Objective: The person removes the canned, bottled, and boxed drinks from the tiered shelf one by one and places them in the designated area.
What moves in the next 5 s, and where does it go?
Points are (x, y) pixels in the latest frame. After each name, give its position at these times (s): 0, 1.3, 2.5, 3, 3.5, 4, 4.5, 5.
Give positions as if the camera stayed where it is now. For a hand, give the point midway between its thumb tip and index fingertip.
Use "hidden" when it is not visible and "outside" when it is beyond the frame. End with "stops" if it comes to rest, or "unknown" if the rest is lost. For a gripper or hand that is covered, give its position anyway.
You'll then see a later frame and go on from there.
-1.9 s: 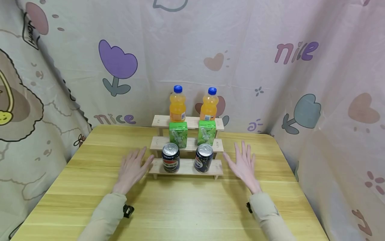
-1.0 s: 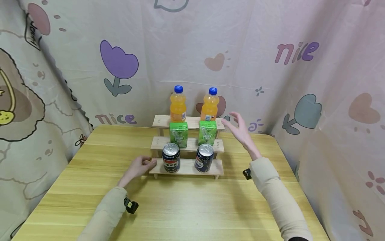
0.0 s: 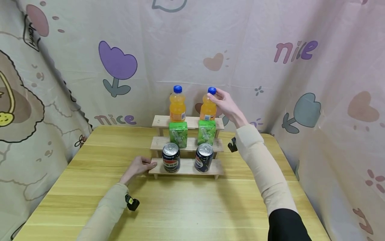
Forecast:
orange drink bottle with blue cap: (209, 107) (242, 103) (254, 142) stops
right hand: (204, 93) (241, 88) (256, 130) (257, 130) (252, 108) (221, 88) (187, 87) (170, 90)

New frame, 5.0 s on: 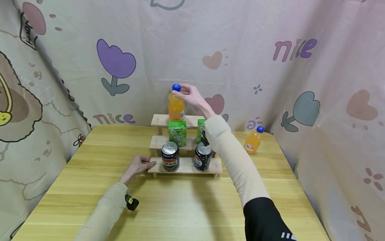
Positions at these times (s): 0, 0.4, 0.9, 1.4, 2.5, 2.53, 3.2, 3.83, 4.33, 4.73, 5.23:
orange drink bottle with blue cap: (176, 105) (176, 105) (183, 102) (210, 96) (234, 127) (234, 129) (232, 140) stops
green drink carton: (202, 131) (202, 131) (202, 131) (202, 131) (202, 131) (202, 131) (202, 131) (202, 131) (206, 132) (208, 132) (232, 137)
right hand: (169, 88) (168, 89) (177, 84) (207, 77) (233, 115) (233, 117) (232, 128) (217, 118) (203, 124) (207, 125) (234, 132)

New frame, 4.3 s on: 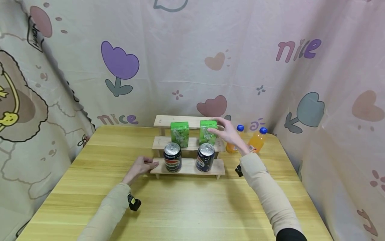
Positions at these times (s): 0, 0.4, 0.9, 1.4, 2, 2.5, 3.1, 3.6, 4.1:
green drink carton: (208, 133) (210, 133) (234, 138) (247, 148) (259, 157) stops
right hand: (206, 125) (209, 125) (237, 133) unknown

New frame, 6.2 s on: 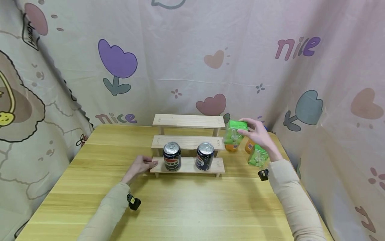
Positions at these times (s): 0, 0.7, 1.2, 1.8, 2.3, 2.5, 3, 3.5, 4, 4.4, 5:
green drink carton: (235, 133) (237, 147) (236, 151) stops
black Pepsi can: (205, 157) (205, 157) (205, 157) (205, 157) (205, 157) (205, 157) (205, 157) (205, 157) (205, 157) (215, 157) (247, 159)
right hand: (235, 127) (234, 141) (233, 146) (235, 148) (235, 142) (227, 144) (206, 151) (201, 153) (201, 153) (212, 153) (247, 155)

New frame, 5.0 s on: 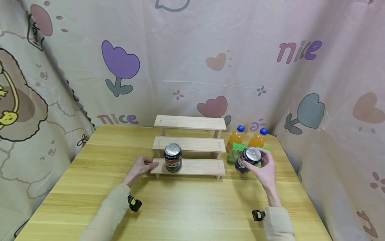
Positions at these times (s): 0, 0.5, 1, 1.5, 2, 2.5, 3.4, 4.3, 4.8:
black Pepsi can: (248, 161) (261, 166) stops
black Pepsi can: (173, 158) (173, 158) (173, 158) (173, 158) (173, 158) (173, 158) (172, 157) (210, 157) (240, 160)
right hand: (248, 157) (264, 163) (264, 166) (262, 164) (245, 150) (190, 150) (167, 154) (206, 154) (238, 156)

